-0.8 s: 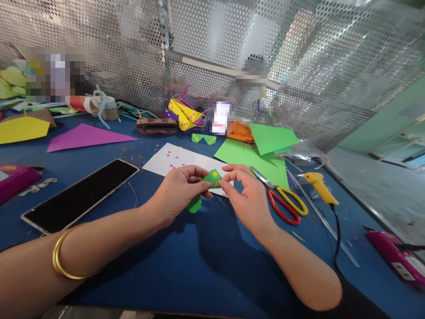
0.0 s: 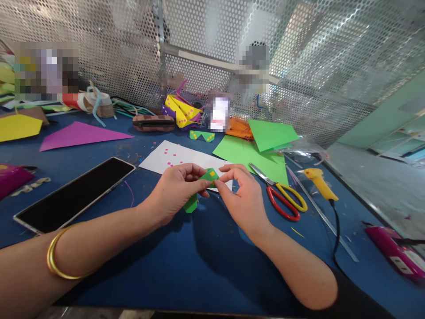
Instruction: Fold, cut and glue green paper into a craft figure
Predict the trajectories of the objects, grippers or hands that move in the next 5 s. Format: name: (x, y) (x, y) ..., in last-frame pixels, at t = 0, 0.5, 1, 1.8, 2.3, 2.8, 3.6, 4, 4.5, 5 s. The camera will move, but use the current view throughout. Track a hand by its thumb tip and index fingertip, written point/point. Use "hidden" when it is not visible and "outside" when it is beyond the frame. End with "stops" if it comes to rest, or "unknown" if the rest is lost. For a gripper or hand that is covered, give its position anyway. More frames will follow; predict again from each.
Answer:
green paper glasses cutout: (204, 184) (204, 184) (204, 184) (205, 184) (205, 183) (221, 160) (213, 159) (220, 171) (227, 181) (218, 179)
yellow hot glue gun: (320, 183) (320, 183) (320, 183) (320, 183) (320, 183) (320, 183) (320, 183) (318, 176) (318, 176) (261, 210)
small yellow paper square: (214, 182) (214, 180) (214, 182) (214, 183) hidden hidden hidden (235, 179) (239, 194) hidden
left hand: (220, 182)/(209, 178) (219, 181)/(209, 177) (217, 183)/(209, 178) (217, 182)/(210, 179) (214, 175)/(211, 178) (202, 156)/(198, 152) (204, 161)/(199, 147) (213, 172)/(208, 156) (217, 180)/(212, 159) (215, 182)/(212, 160)
right hand: (217, 180)/(220, 184) (217, 177)/(223, 171) (215, 179)/(221, 173) (214, 181)/(220, 174) (215, 178)/(220, 174) (239, 161)/(245, 159) (229, 163)/(231, 166) (307, 174)/(316, 176) (314, 177)/(318, 181) (250, 212)/(250, 200)

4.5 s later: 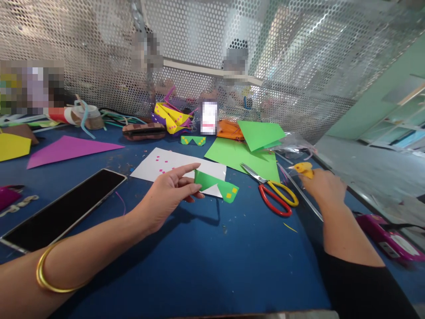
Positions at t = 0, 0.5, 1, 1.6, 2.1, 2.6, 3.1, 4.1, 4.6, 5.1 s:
green paper glasses cutout: (216, 184) (208, 183) (213, 183) (213, 183) (213, 183) (213, 182) (213, 182) (207, 184) (212, 186) (211, 181)
yellow hot glue gun: (306, 171) (244, 208) (236, 213) (236, 211) (235, 211) (235, 210) (235, 211) (236, 208) (246, 201) (316, 156)
right hand: (303, 173)/(307, 177) (238, 213)/(236, 201) (234, 215)/(233, 215) (234, 213)/(235, 216) (235, 213)/(235, 215) (237, 212)/(236, 215) (237, 213)/(236, 216) (237, 213)/(236, 214) (240, 209)/(240, 206) (308, 161)/(311, 163)

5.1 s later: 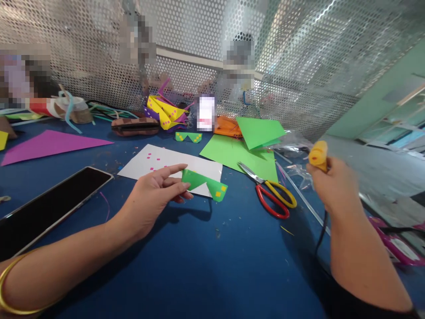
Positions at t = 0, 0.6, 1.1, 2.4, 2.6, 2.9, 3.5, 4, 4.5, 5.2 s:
green paper glasses cutout: (205, 182) (202, 177) (194, 161) (189, 160) (189, 160) (190, 161) (191, 176) (191, 178) (191, 179) (202, 182)
yellow hot glue gun: (319, 157) (307, 170) (296, 177) stops
small yellow paper square: (218, 194) (217, 187) (210, 168) (203, 165) (204, 166) (204, 167) hidden hidden hidden (216, 199)
small yellow paper square: hidden hidden hidden (199, 177) (200, 178) (201, 181) (187, 177) (190, 176) (190, 177) (194, 177)
left hand: (195, 182)/(188, 166) (191, 178)/(186, 162) (180, 165)/(174, 151) (176, 163)/(171, 151) (177, 164)/(171, 152) (178, 165)/(172, 153) (190, 182)/(188, 161) (190, 184)/(189, 162) (191, 185)/(189, 163) (193, 186)/(192, 164)
right hand: (308, 161)/(312, 163) (302, 173)/(310, 174) (295, 160)/(297, 152) (202, 176)/(202, 177) (204, 175)/(204, 177) (210, 171)/(210, 173) (192, 173)/(194, 179) (195, 175)/(196, 180) (194, 175)/(197, 180) (198, 170)/(199, 173)

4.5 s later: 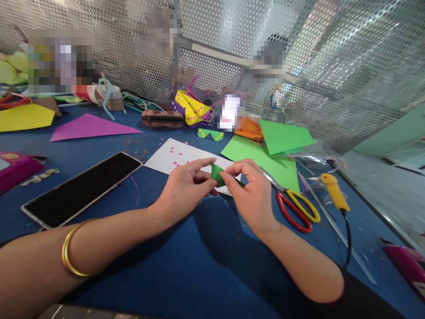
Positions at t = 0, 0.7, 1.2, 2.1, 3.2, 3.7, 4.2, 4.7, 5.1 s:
green paper glasses cutout: (219, 175) (231, 180) (228, 183) (229, 180) (228, 183) (234, 183) (238, 190) (226, 189) (231, 191)
small yellow paper square: (220, 174) (223, 174) (223, 177) (222, 177) (223, 177) (218, 174) (226, 182) (229, 185) (230, 186)
left hand: (220, 181)/(217, 160) (223, 182)/(220, 160) (223, 186)/(222, 163) (221, 186)/(220, 164) (225, 185)/(221, 164) (225, 181)/(216, 165) (230, 191)/(223, 170) (229, 195)/(226, 172) (231, 196)/(226, 173)
right hand: (224, 172)/(227, 178) (229, 168)/(228, 171) (225, 173)/(226, 180) (223, 179)/(223, 180) (230, 171)/(227, 173) (315, 145)/(321, 167) (237, 184)/(238, 179) (236, 186)/(233, 185) (235, 186)/(232, 186)

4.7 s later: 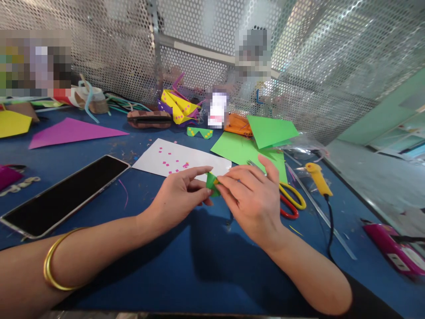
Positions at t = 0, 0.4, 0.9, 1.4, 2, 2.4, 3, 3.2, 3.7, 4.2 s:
green paper glasses cutout: (214, 184) (218, 186) (227, 185) (226, 183) (226, 179) stops
yellow hot glue gun: (318, 178) (318, 178) (316, 174) (315, 172) (331, 150) (246, 211) stops
small yellow paper square: hidden hidden (239, 198) (240, 193) (240, 188) (238, 185) stops
small yellow paper square: (216, 181) (217, 182) (211, 176) (211, 174) (210, 171) stops
left hand: (216, 190)/(213, 169) (217, 191)/(214, 169) (215, 183)/(209, 168) (214, 181)/(209, 167) (213, 179)/(208, 165) (212, 179)/(208, 162) stops
right hand: (221, 181)/(218, 180) (221, 181)/(218, 181) (304, 149)/(309, 144) (301, 173)/(319, 179) (307, 161)/(308, 164) (233, 214)/(239, 216) (235, 210)/(246, 217) (234, 209)/(248, 217) (235, 210)/(250, 219) (235, 210)/(247, 217)

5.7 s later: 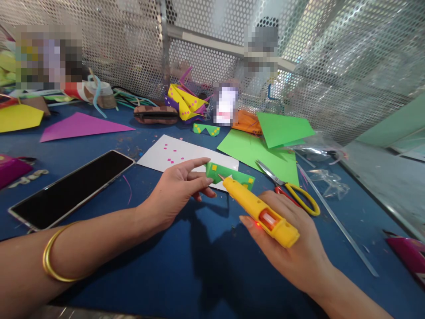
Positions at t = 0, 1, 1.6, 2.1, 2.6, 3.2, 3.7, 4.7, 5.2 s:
green paper glasses cutout: (230, 175) (222, 165) (215, 152) (209, 146) (209, 150) (211, 151) (216, 158) (217, 168) (221, 169)
yellow hot glue gun: (259, 210) (336, 178) (335, 175) (340, 178) stops
small yellow paper square: (245, 186) (239, 174) (231, 158) (224, 151) (224, 154) (226, 156) hidden hidden hidden
small yellow paper square: (214, 167) (206, 158) (198, 147) (191, 143) (192, 146) (194, 148) (201, 154) (209, 162) (210, 164)
left hand: (216, 179)/(213, 160) (213, 169)/(204, 154) (201, 158)/(196, 143) (195, 153)/(189, 140) (197, 154)/(191, 144) (198, 155)/(192, 145) (206, 162)/(197, 147) (211, 172)/(207, 154) (213, 173)/(208, 157)
right hand: (244, 215)/(258, 223) (326, 184)/(327, 180) (335, 172)/(333, 179) (235, 154)/(239, 168) (221, 172)/(221, 174) (220, 174)/(222, 176) (222, 172)/(221, 178) (216, 168)/(218, 173) (228, 163)/(226, 158)

